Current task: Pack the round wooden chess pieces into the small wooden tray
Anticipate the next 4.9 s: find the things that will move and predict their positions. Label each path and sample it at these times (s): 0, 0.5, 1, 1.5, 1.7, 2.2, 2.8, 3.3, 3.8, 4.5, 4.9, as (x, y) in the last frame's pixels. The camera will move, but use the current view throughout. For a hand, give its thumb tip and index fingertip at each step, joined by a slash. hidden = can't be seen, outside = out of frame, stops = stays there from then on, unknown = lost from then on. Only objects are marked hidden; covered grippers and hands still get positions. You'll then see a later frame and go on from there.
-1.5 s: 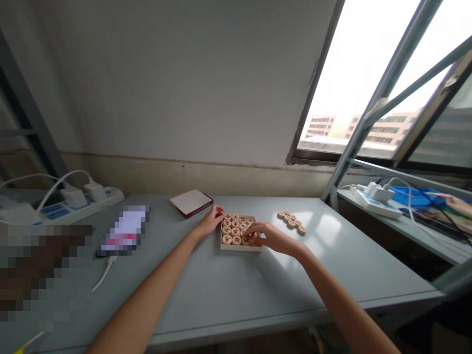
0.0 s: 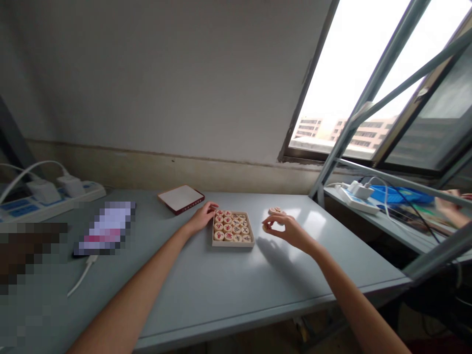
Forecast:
round wooden chess piece: hidden (229, 216) (229, 215) (239, 213) (259, 206) (271, 212) hidden hidden hidden hidden hidden
round wooden chess piece: hidden hidden hidden hidden hidden (231, 218) (271, 215) (271, 218) hidden hidden hidden
round wooden chess piece: hidden hidden hidden hidden hidden hidden (228, 228) (227, 226) (268, 215) hidden hidden
round wooden chess piece: (229, 236) (229, 236) (229, 236) (229, 236) (229, 236) (229, 236) (229, 236) (229, 236) (229, 236) (228, 236) (246, 225)
right hand: (264, 228)/(263, 227) (264, 220)/(257, 213) (234, 214)/(231, 212) (240, 217)/(238, 213) (258, 209)/(255, 206) (234, 225)/(224, 217) (269, 216)/(264, 214) (232, 231)/(222, 226) (270, 220)/(264, 216) (229, 238)/(226, 236) (246, 227)/(245, 225)

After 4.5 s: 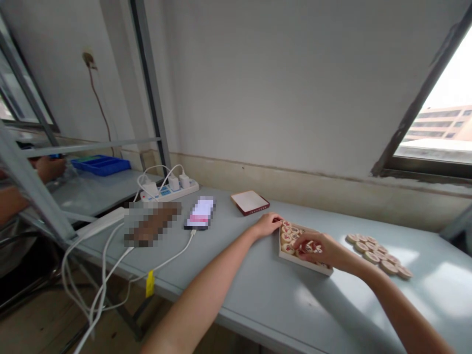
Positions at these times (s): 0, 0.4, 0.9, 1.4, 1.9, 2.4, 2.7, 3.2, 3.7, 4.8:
round wooden chess piece: (299, 251) (324, 245) (378, 271) (382, 269) (385, 267) hidden hidden hidden hidden hidden
round wooden chess piece: hidden hidden hidden (286, 226) (288, 222) (342, 233) (349, 238) (349, 238) hidden hidden
round wooden chess piece: hidden hidden hidden hidden hidden hidden hidden (287, 229) (343, 233) hidden
right hand: (301, 253)/(296, 250) (324, 247)/(320, 244) (382, 273)/(378, 273) (384, 268)/(384, 267) (290, 227)/(285, 220) (339, 232)/(339, 231) (301, 233)/(293, 224) (291, 234)/(284, 227) (352, 243)/(337, 233) (316, 239)/(311, 232)

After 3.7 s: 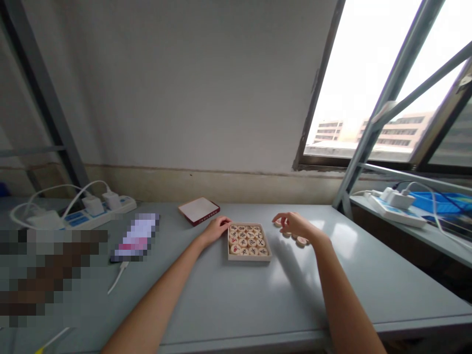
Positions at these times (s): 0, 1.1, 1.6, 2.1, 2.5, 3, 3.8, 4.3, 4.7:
small square wooden tray: (249, 243) (249, 243) (249, 243) (249, 243) (249, 243) (248, 243) (237, 241) stops
round wooden chess piece: hidden (254, 228) (288, 235) hidden hidden hidden hidden hidden hidden
round wooden chess piece: (235, 249) hidden hidden (233, 246) (287, 243) hidden hidden hidden hidden
round wooden chess piece: hidden hidden hidden hidden hidden hidden (246, 227) (262, 224) hidden
left hand: (231, 223)/(232, 224) (231, 223)/(232, 224) (231, 223)/(233, 224) (231, 223)/(233, 225) (231, 223)/(233, 224) (227, 227)/(231, 224) (220, 224)/(224, 221) stops
right hand: (283, 229)/(273, 223) (255, 234)/(251, 228) (293, 236)/(290, 235) (233, 251)/(225, 248) (287, 244)/(283, 237) (264, 235)/(259, 231) (244, 226)/(244, 227) (264, 221)/(260, 220) (247, 231)/(247, 230)

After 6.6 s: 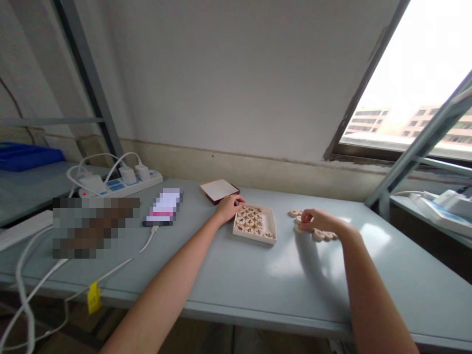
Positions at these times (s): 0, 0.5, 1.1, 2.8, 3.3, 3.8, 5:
right hand: (301, 225)/(302, 223) (293, 219)/(294, 218) (269, 236)/(268, 233) unknown

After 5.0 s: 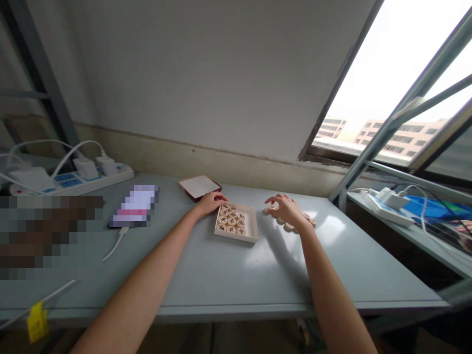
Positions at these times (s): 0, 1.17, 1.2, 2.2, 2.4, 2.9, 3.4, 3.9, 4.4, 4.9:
round wooden chess piece: hidden (240, 226) (240, 226) (246, 217) (272, 217) hidden hidden hidden hidden hidden
round wooden chess piece: hidden (239, 232) (239, 232) (239, 232) (239, 232) (239, 232) (240, 231) (234, 228) (286, 227) (285, 227)
right hand: (268, 210)/(266, 204) (264, 205)/(265, 203) (266, 207)/(267, 205) (248, 220)/(248, 215) (272, 219)/(269, 214) (263, 229)/(259, 225) (244, 235)/(239, 232) (239, 235)/(234, 228) (293, 231)/(288, 223) (286, 230)/(288, 224)

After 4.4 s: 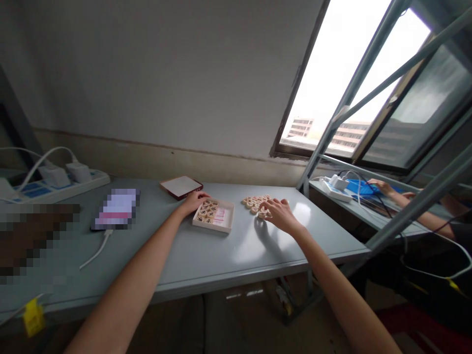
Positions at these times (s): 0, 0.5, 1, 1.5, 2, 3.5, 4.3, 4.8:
round wooden chess piece: hidden hidden (212, 207) (237, 198) hidden hidden hidden hidden
round wooden chess piece: hidden hidden hidden hidden hidden (209, 228) (211, 224) (253, 216)
right hand: (266, 215)/(262, 210) (260, 215)/(261, 211) (216, 209)/(212, 206) (238, 200)/(236, 197) (212, 218)/(207, 211) (238, 213)/(236, 208) (215, 225)/(210, 221) (253, 216)/(251, 208)

